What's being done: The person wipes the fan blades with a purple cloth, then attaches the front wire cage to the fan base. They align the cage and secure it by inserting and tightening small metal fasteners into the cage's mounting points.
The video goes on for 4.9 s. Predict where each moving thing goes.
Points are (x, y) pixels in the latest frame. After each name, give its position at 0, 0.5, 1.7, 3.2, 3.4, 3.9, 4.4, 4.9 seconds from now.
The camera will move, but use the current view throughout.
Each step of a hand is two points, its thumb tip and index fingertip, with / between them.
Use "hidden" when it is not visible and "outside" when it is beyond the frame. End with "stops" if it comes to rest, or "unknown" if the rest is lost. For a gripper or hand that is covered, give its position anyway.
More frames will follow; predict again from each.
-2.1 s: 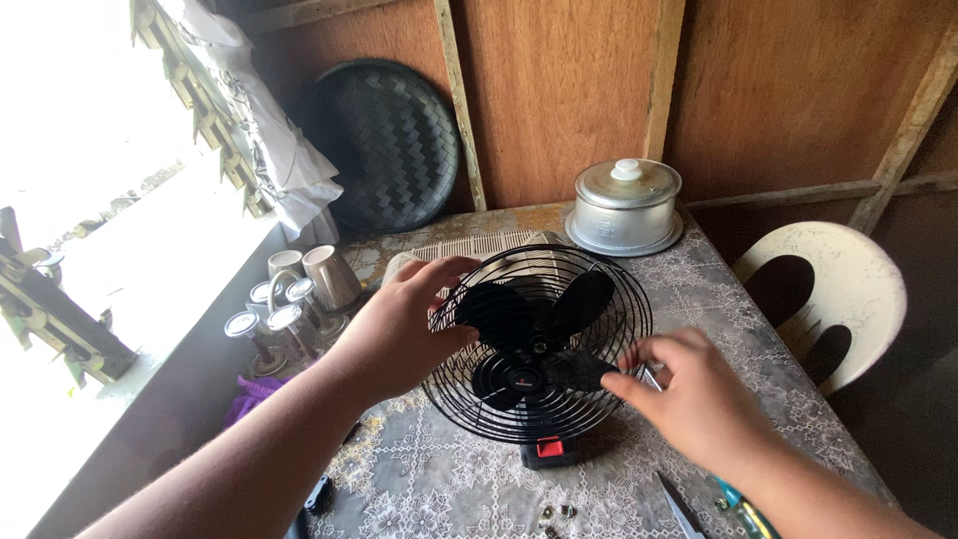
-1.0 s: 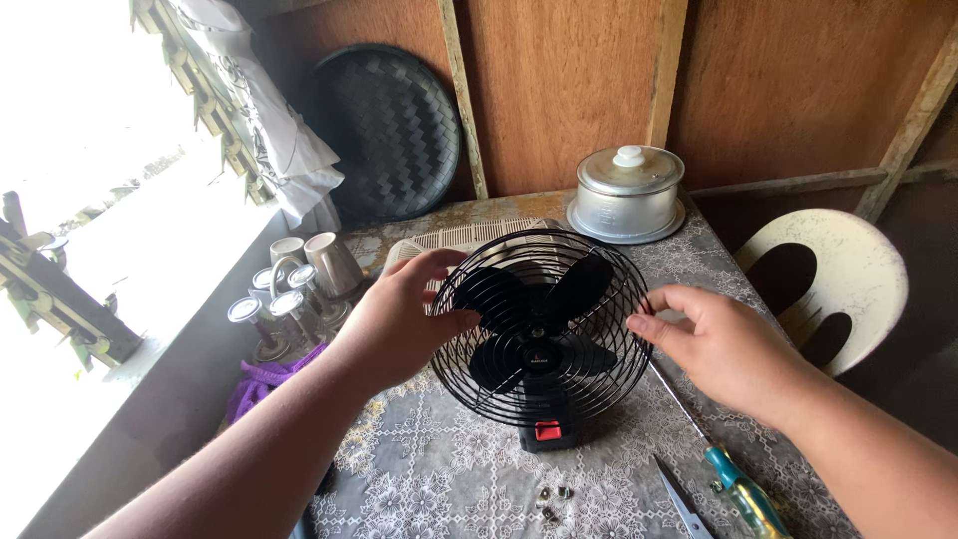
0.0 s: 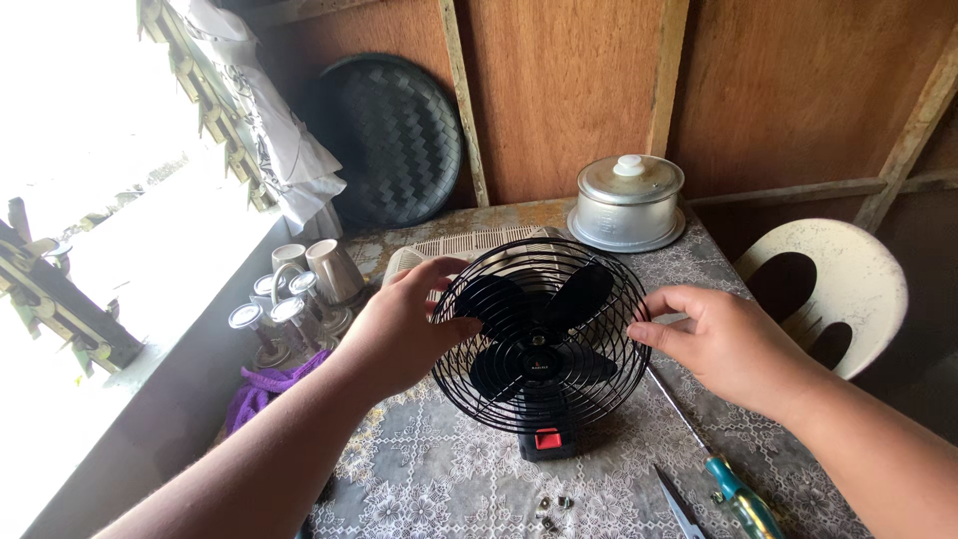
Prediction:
left hand: (479, 329)/(465, 264) (479, 331)/(462, 265) (480, 335)/(461, 269) (476, 376)/(432, 356) (471, 412)/(468, 422) (460, 412)/(469, 427) (472, 422)/(462, 428) (465, 427)/(475, 433)
right hand: (628, 331)/(638, 334) (630, 338)/(635, 324) (628, 339)/(641, 313) (630, 317)/(648, 320) (622, 318)/(635, 315) (625, 317)/(637, 317) stops

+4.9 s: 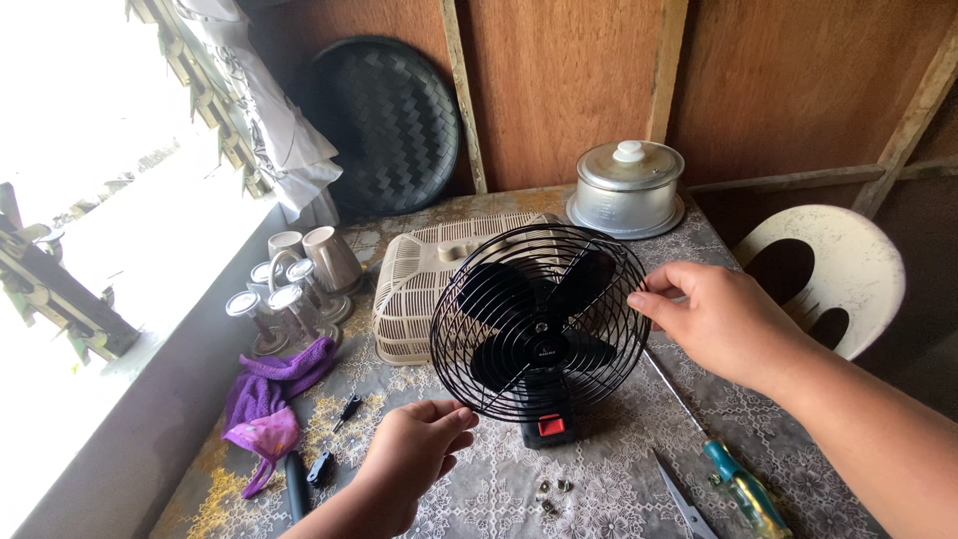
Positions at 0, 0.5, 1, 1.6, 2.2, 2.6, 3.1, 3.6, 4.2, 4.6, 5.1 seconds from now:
left hand: (465, 413)/(474, 419) (463, 412)/(472, 420) (442, 277)/(401, 240) (609, 303)/(613, 239) (606, 307)/(606, 245) (582, 218)/(598, 213) (583, 275)/(595, 231) (591, 289)/(599, 234) (597, 285)/(596, 239) (595, 288)/(598, 241) (602, 285)/(603, 244)
right hand: (628, 299)/(645, 304) (629, 298)/(645, 302) (635, 298)/(645, 288) (627, 309)/(645, 294) (619, 312)/(630, 268) (617, 306)/(634, 270) (615, 307)/(632, 266) (619, 305)/(629, 254) (621, 304)/(635, 266) (623, 299)/(639, 275) (593, 314)/(646, 279)

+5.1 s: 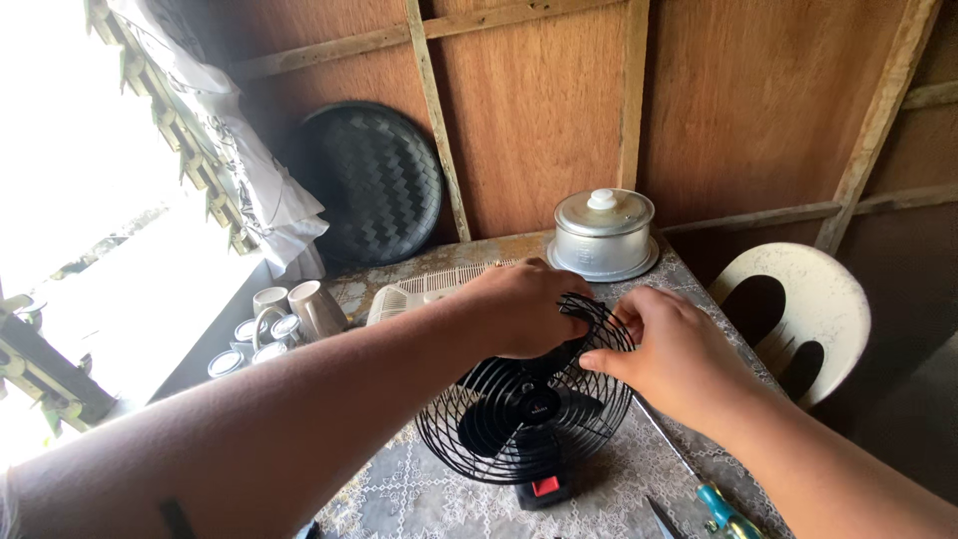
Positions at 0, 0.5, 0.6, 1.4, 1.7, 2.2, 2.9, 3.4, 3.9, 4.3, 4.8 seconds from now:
left hand: (588, 334)/(586, 294) (591, 340)/(589, 301) (592, 341)/(592, 300) (576, 357)/(574, 272) (494, 429)/(447, 295) (461, 424)/(451, 368) (415, 371)/(456, 370) (398, 395)/(449, 379) (499, 471)/(475, 425) (493, 474)/(465, 420) outside
right hand: (582, 363)/(629, 325) (579, 367)/(629, 333) (579, 367)/(631, 338) (612, 345)/(653, 308) (609, 356)/(611, 290) (603, 343)/(580, 312) (608, 303)/(588, 318) (634, 286)/(570, 312) (600, 435)/(604, 414) (608, 456)/(610, 423) outside/(559, 514)

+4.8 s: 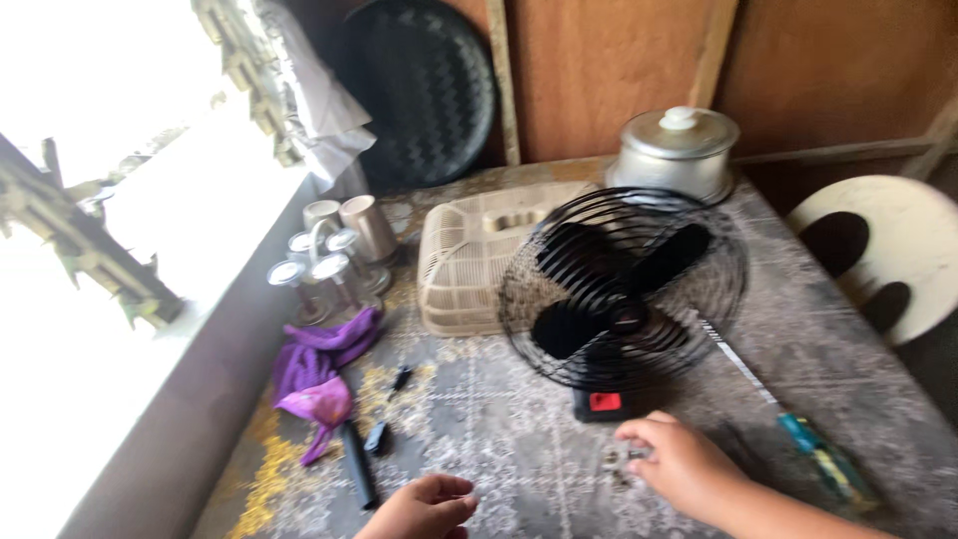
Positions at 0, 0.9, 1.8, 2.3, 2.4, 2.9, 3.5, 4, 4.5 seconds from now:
small metal fastener clip: hidden (602, 444) (570, 434) (548, 426) (547, 425) (556, 424) (548, 450) hidden hidden
left hand: (473, 502)/(471, 494) (599, 461)/(594, 429) (567, 442)/(571, 435) (545, 435)/(551, 424) (540, 425)/(548, 422) (553, 425)/(561, 420) (531, 456)/(548, 447) (573, 493)/(588, 457) (452, 355)/(471, 364)
right hand: (630, 470)/(620, 436) (620, 435)/(616, 440) (649, 452)/(635, 461) (627, 497)/(627, 472) (625, 492)/(628, 474) (629, 481)/(638, 473) (675, 445)/(652, 459) (666, 457)/(638, 447) (908, 470)/(883, 465)

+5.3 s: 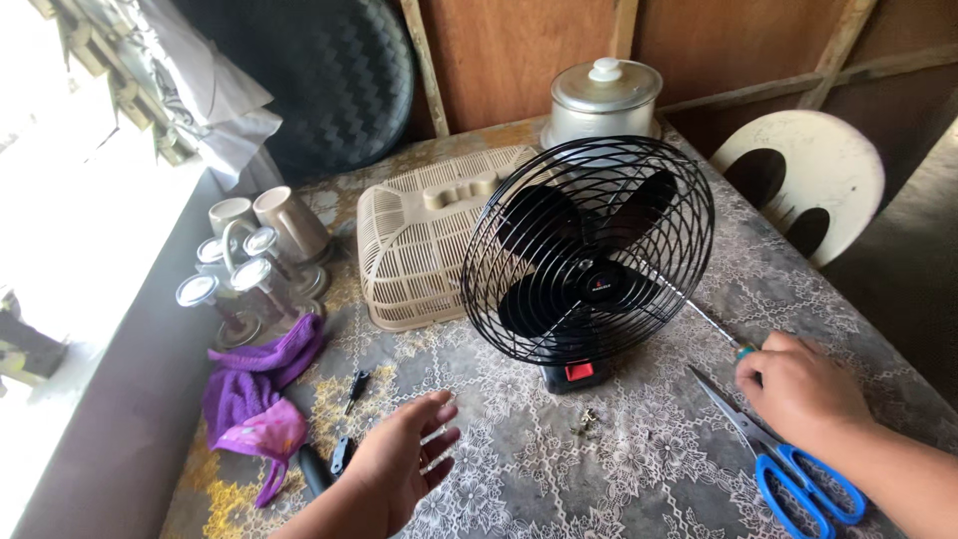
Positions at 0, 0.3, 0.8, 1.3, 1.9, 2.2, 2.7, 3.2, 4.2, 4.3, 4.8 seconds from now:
small metal fastener clip: hidden hidden (573, 443) (550, 434) (591, 401) (625, 389) (658, 383) (568, 441) (651, 376) (664, 369) (648, 367)
small metal fastener clip: hidden hidden (701, 467) (705, 439) (690, 363) (697, 350) (695, 372) hidden hidden hidden (665, 370)
left hand: (437, 398)/(448, 396) (515, 446)/(519, 435) (574, 452)/(566, 439) (542, 431)/(545, 436) (576, 404)/(589, 408) (616, 397)/(618, 401) (653, 390)/(654, 389) (569, 453)/(557, 456) (656, 393)/(647, 380) (661, 386)/(657, 381) (640, 369)/(644, 383)
right hand: (742, 385)/(745, 384) (659, 421)/(654, 430) (705, 476)/(701, 474) (708, 449)/(707, 453) (703, 366)/(683, 370) (718, 359)/(689, 360) (710, 359)/(685, 369) (718, 416)/(709, 412) (719, 376)/(691, 380) (708, 377)/(681, 373) (682, 368)/(662, 363)

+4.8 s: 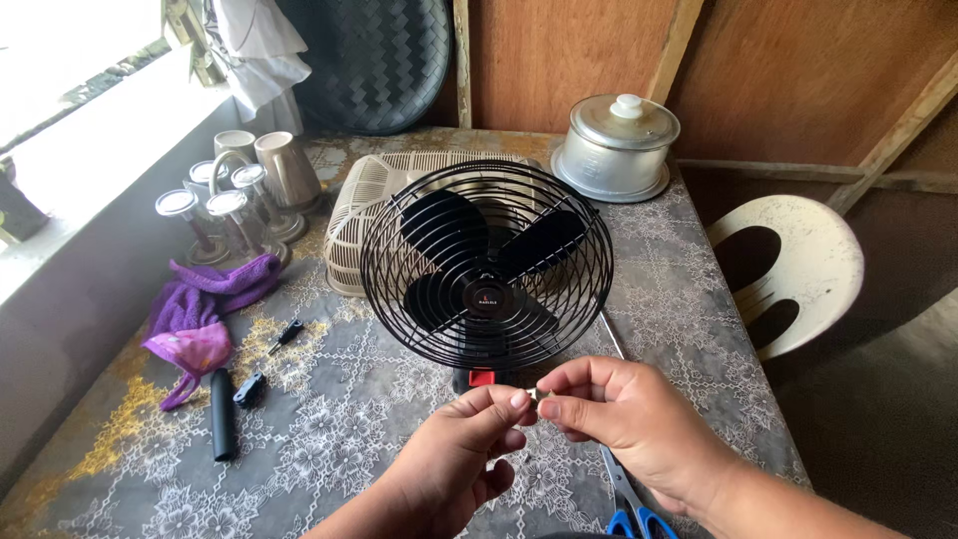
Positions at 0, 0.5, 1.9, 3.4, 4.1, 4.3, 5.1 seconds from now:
black front wire cage: (486, 275) (486, 275) (486, 275) (434, 264) (423, 259) (423, 259) (438, 263)
black portable fan: (485, 281) (485, 281) (485, 281) (469, 266) (473, 270) stops
small metal fastener clip: (530, 394) (524, 384) (526, 366) (488, 360) (437, 351) (442, 351) hidden
small metal fastener clip: (540, 401) (540, 381) (562, 363) (557, 304) (515, 337) (530, 322) (516, 312)
left hand: (520, 393)/(522, 407) (512, 377)/(516, 389) (522, 375)/(523, 363) (478, 365)/(476, 354) (431, 350)/(439, 345) (426, 354)/(442, 341) (483, 277)/(417, 142)
right hand: (552, 403)/(543, 394) (541, 394)/(534, 379) (573, 370)/(555, 346) (561, 314)/(563, 301) (519, 346)/(519, 333) (530, 334)/(533, 323) (525, 298)/(503, 275)

